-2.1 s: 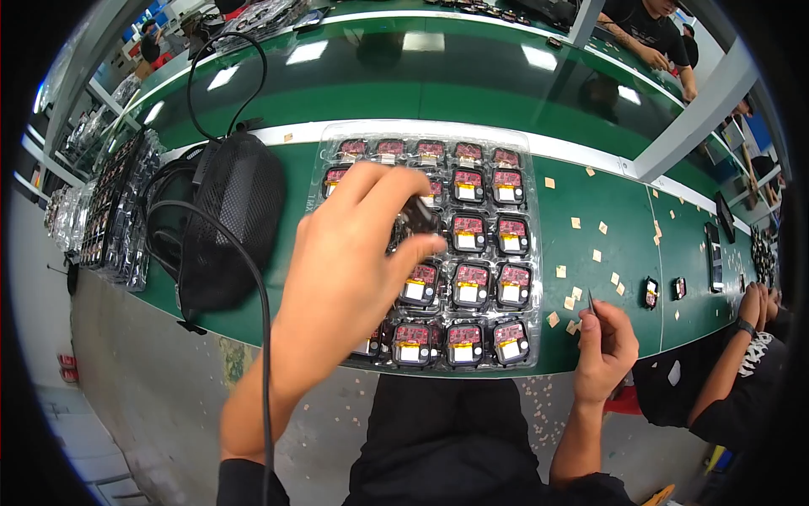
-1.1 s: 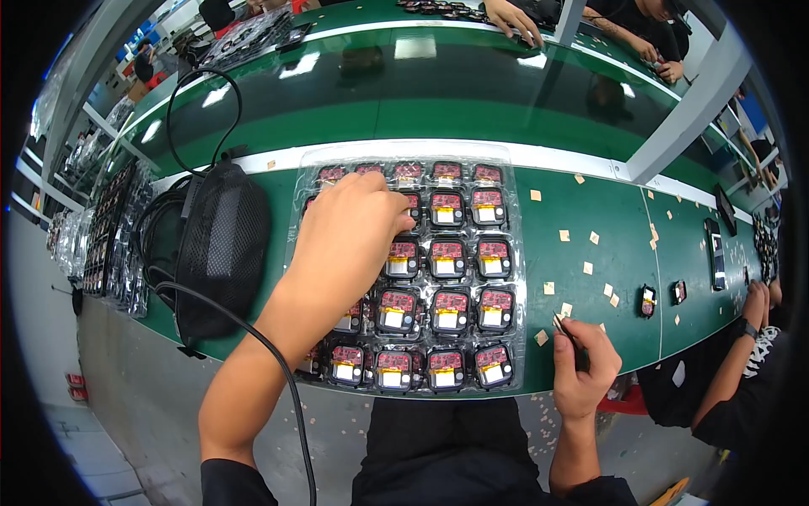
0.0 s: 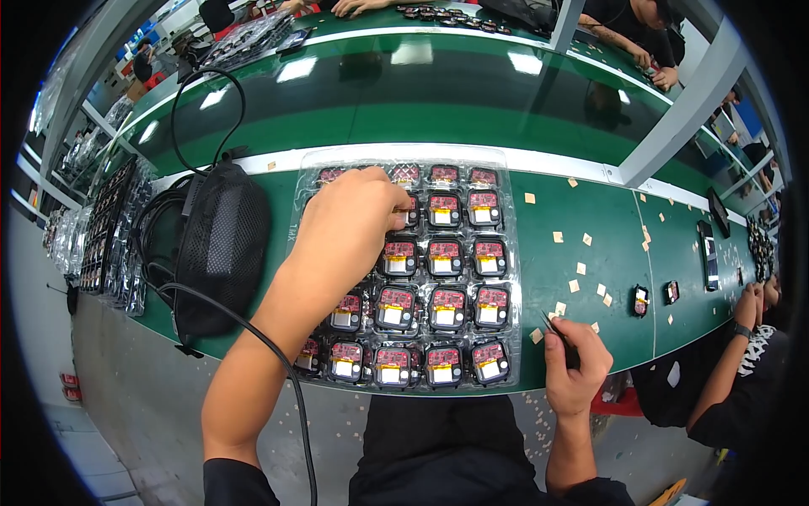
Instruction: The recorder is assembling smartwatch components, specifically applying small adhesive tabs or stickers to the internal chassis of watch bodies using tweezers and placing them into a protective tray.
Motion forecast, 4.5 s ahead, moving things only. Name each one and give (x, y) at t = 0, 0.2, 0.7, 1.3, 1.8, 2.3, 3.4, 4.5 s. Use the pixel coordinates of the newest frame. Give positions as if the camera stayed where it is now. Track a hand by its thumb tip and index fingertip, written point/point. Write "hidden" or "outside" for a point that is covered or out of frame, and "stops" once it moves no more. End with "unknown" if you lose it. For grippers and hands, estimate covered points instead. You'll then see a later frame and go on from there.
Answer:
metal tweezers: (554, 329) (558, 330) (650, 317) (574, 432) (485, 411) (466, 375) (466, 371) (545, 322)
black watch body with red circuit board: (640, 300) (640, 300) (641, 301) (518, 416) (433, 418) (425, 390) (433, 388) (327, 171)
left hand: (397, 218)/(401, 203) (400, 220)/(403, 204) (438, 380)/(450, 344) (486, 443)/(486, 359) (424, 463)/(423, 365) (416, 431)/(424, 344) (444, 426)/(431, 347) (325, 184)/(328, 175)
right hand: (549, 333)/(557, 321) (554, 334)/(561, 325) (639, 310)/(659, 311) (487, 445)/(548, 415) (450, 471)/(474, 382) (480, 382)/(478, 368) (480, 376)/(479, 362) (541, 329)/(548, 316)

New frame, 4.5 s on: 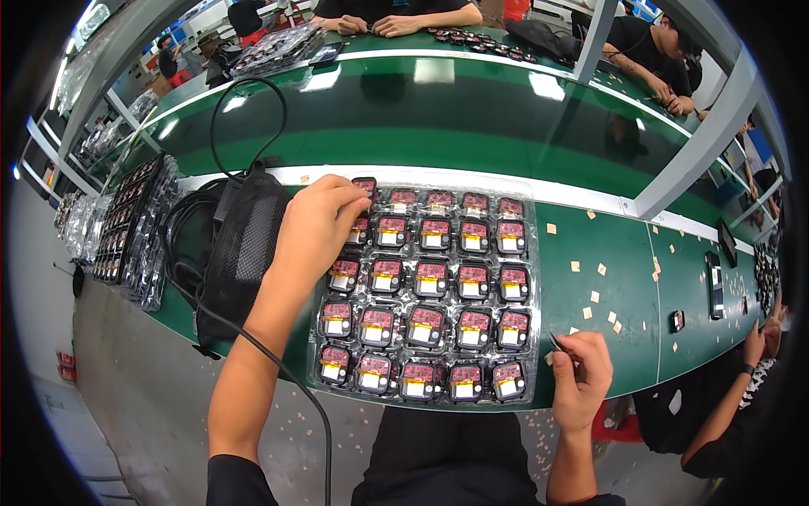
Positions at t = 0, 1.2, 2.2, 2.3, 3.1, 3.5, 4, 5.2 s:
metal tweezers: (559, 345) (597, 354) hidden hidden hidden (494, 394) (484, 391) (477, 388)
black watch body with red circuit board: (676, 321) (676, 321) (595, 369) (549, 395) (465, 422) (455, 398) (454, 400) (443, 395)
left hand: (360, 203)/(362, 194) (336, 230)/(349, 206) (462, 462)/(481, 462) (483, 453)/(489, 451) (487, 441)/(461, 400) (454, 430)/(442, 348) (457, 436)/(441, 358) (450, 423)/(431, 348)
right hand: (554, 352)/(561, 340) (592, 350)/(599, 341) (589, 379)/(615, 336) (542, 416)/(566, 367) (493, 463)/(487, 392) (483, 409)/(493, 371) (494, 399)/(499, 382) (488, 401)/(493, 384)

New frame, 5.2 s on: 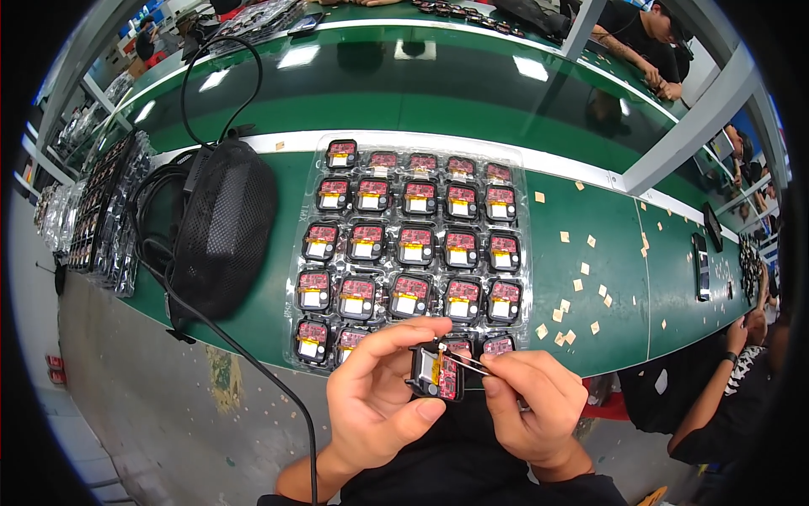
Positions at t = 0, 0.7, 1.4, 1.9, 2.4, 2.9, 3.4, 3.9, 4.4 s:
metal tweezers: (470, 364) (470, 362) (470, 360) (465, 360) (567, 322) (554, 326) (549, 328) stops
black watch body with red circuit board: (437, 373) (442, 375) (442, 371) (444, 368) (377, 236) (388, 151) (384, 155) stops
left hand: (447, 404)/(419, 320) (450, 409)/(431, 328) (448, 405)/(436, 328) (447, 401)/(433, 325) (390, 266)/(368, 198) (383, 165)/(378, 148) (378, 165)/(376, 152) (374, 165)/(379, 156) (371, 163)/(378, 155)
right hand: (482, 378)/(488, 359) (482, 371)/(488, 356) (483, 367)/(485, 352) (480, 371)/(482, 353) (566, 329)/(571, 319) (556, 332)/(560, 321) (550, 334)/(556, 323) stops

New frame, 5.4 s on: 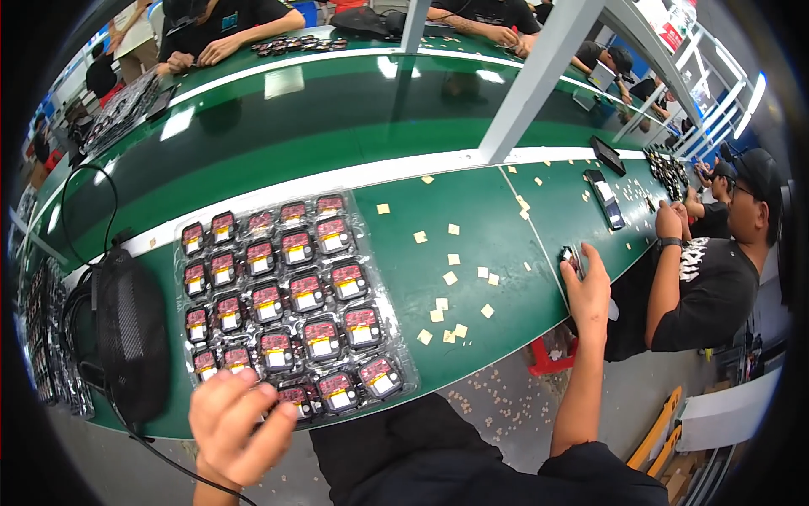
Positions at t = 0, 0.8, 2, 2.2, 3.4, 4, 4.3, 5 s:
metal tweezers: (575, 263) (432, 437) (365, 413) (366, 410) (358, 407) (435, 349) (466, 318) (460, 321)
black watch body with red circuit board: (568, 259) (336, 458) (294, 439) (302, 438) (305, 431) (246, 386) (242, 235) (256, 219)
left hand: (282, 412)/(290, 410) (380, 497)/(346, 410) (344, 474)/(315, 398) (349, 469)/(317, 397) (345, 455)/(309, 388) (293, 408)/(254, 333) (252, 241)/(241, 221) (254, 231)/(254, 224)
right hand: (569, 264)/(585, 248) (381, 489)/(397, 420) (375, 415)/(369, 401) (377, 414)/(373, 402) (374, 410)/(367, 399) (431, 355)/(435, 342) (468, 323)/(468, 313) (462, 326)/(462, 316)

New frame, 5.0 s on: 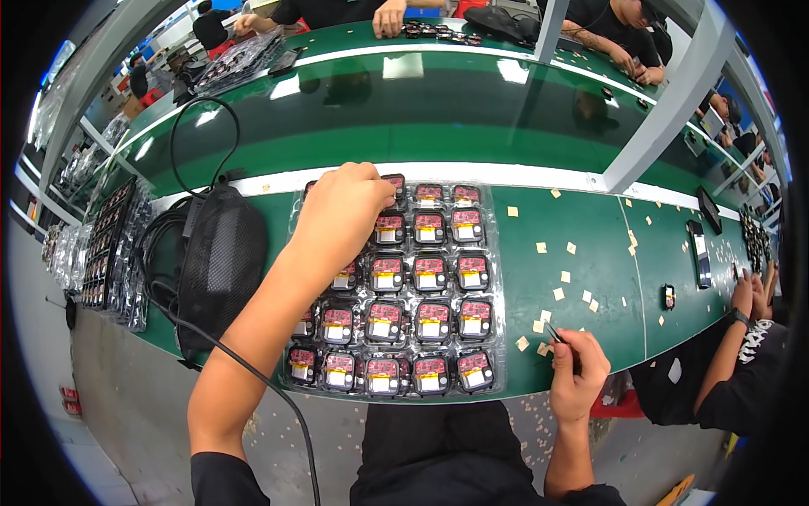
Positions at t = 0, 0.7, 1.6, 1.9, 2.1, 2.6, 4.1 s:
metal tweezers: (556, 336) (558, 343) (538, 396) (526, 421) (500, 417) (459, 401) (443, 398)
black watch body with red circuit board: (667, 297) (667, 297) (604, 328) (462, 426) (420, 423) (400, 404) (406, 409)
left hand: (385, 201)/(385, 193) (386, 197)/(385, 191) (476, 434)/(485, 425) (463, 459)/(456, 381) (422, 459)/(423, 385) (400, 454)/(408, 371) (414, 442)/(412, 370)
right hand: (556, 341)/(559, 333) (558, 344)/(560, 335) (588, 348)/(621, 318) (451, 462)/(495, 408) (437, 477)/(483, 401) (446, 408)/(452, 375) (449, 403)/(454, 391)

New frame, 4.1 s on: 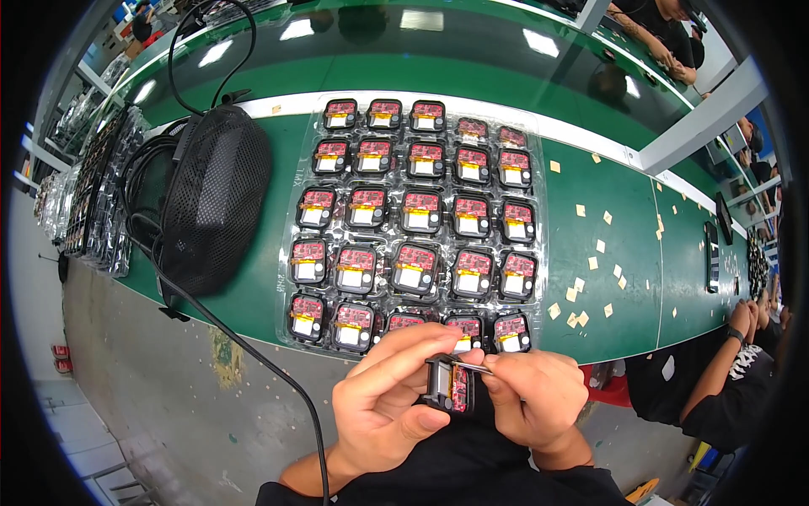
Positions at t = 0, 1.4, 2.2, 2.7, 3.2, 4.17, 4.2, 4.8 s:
metal tweezers: (474, 367) (579, 300) (575, 303) stops
black watch body with red circuit board: (450, 385) (468, 125) stops
left hand: (451, 424)/(447, 332) (451, 140)/(463, 133) (460, 156)/(485, 130) (505, 222)/(511, 178) (504, 206)/(511, 177) (508, 295)/(530, 260) (506, 307)/(528, 272) (499, 339)/(512, 277)
right hand: (478, 373)/(489, 360) (576, 307)/(583, 298) (572, 307)/(580, 298) stops

